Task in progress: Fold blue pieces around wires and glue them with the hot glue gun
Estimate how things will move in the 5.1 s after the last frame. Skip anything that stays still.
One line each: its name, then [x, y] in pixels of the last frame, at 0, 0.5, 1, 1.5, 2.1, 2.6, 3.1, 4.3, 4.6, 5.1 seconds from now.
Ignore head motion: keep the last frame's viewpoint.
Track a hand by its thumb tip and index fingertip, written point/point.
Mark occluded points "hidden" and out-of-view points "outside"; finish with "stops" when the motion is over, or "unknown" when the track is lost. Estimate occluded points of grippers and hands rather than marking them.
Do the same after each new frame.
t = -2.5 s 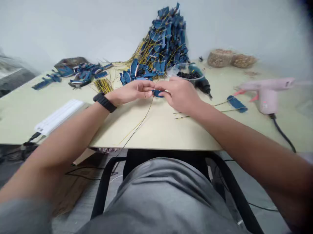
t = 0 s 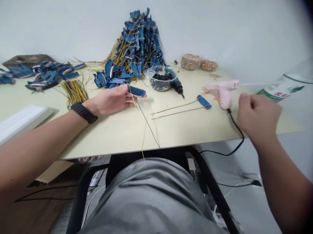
pink hot glue gun: [224, 91] [222, 85] [177, 61] [163, 75] [164, 77] [160, 79] [159, 80] [161, 80] stops
left hand: [128, 85]/[137, 95] [123, 83]/[137, 96] [122, 81]/[139, 97] [126, 79]/[141, 97] [126, 78]/[141, 94] [128, 81]/[140, 97] [130, 85]/[140, 99] [132, 88]/[141, 100] [132, 89]/[141, 99] [132, 86]/[142, 100]
right hand: [236, 100]/[248, 110] [213, 104]/[218, 98] [166, 80]/[164, 81] [149, 88]/[148, 85] [152, 91]/[150, 86] [151, 95]/[151, 93] [151, 95]/[154, 94] [154, 96]/[156, 94] stops

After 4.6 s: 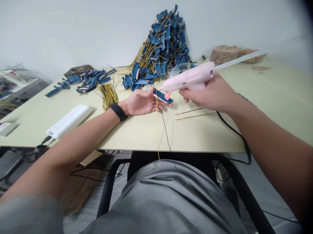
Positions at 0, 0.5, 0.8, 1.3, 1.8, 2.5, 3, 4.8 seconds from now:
left hand: [157, 89]/[166, 99] [157, 86]/[166, 99] [157, 87]/[165, 100] [158, 91]/[166, 99] [158, 88]/[166, 99] [158, 89]/[166, 100] [155, 88]/[164, 102] [158, 88]/[165, 105]

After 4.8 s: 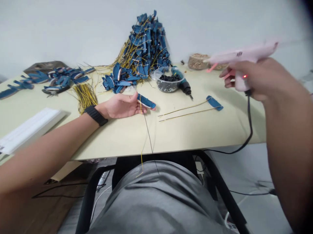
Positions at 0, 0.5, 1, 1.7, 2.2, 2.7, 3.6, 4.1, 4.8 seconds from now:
blue piece with wires: [147, 102] [146, 101] [146, 102] [142, 103] [158, 89] [167, 94] [162, 99] [162, 104] [162, 105]
left hand: [139, 91]/[148, 107] [144, 91]/[148, 107] [141, 91]/[149, 106] [139, 93]/[146, 104] [108, 46]/[132, 74] [136, 74]/[131, 84] [168, 109]/[159, 100] [165, 115]/[160, 103] [165, 115]/[162, 104]

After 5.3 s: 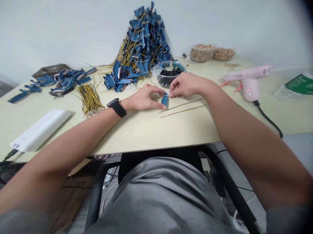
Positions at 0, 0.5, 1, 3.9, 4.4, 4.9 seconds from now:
yellow and black wire lead: hidden hidden hidden [84, 117] [97, 114] [112, 111]
left hand: [166, 111]/[165, 99] [169, 111]/[167, 99] [168, 111]/[167, 99] [78, 120]/[80, 123] unknown
right hand: [171, 96]/[171, 97] [171, 97]/[175, 97] [172, 97]/[176, 97] [161, 91]/[174, 93] [160, 93]/[176, 91] [161, 84]/[172, 90]

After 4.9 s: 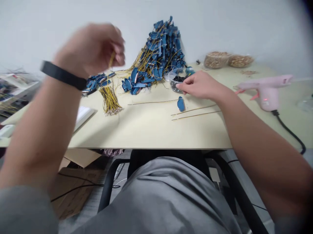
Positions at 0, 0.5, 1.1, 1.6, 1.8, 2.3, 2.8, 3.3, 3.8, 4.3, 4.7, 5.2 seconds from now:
yellow and black wire lead: [129, 111] [144, 109] [168, 105] [169, 103] [173, 102] [176, 106] [179, 107] [180, 108] [179, 107] stops
right hand: [174, 89]/[185, 95] [163, 102]/[172, 104] [161, 111]/[170, 107] [167, 109]/[176, 106] [170, 108]/[177, 106] [177, 108]/[180, 108] [178, 107]/[185, 106] [180, 109]/[185, 107] [181, 107]/[184, 107] [178, 108]/[183, 107] [177, 108]/[182, 107] [181, 107]/[181, 109]

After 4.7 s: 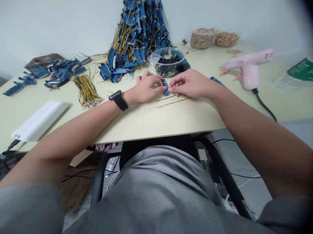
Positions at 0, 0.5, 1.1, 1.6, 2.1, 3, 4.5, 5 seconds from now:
left hand: [164, 91]/[159, 92] [164, 92]/[160, 94] [165, 91]/[161, 95] [165, 91]/[161, 95] [164, 92]/[161, 95] [165, 94]/[161, 94] [167, 93]/[167, 89] unknown
right hand: [162, 94]/[168, 93] [167, 93]/[167, 95] [171, 91]/[171, 99] [171, 91]/[172, 98] [171, 91]/[173, 99] [168, 93]/[169, 98] [167, 93]/[167, 98] [174, 90]/[168, 93]

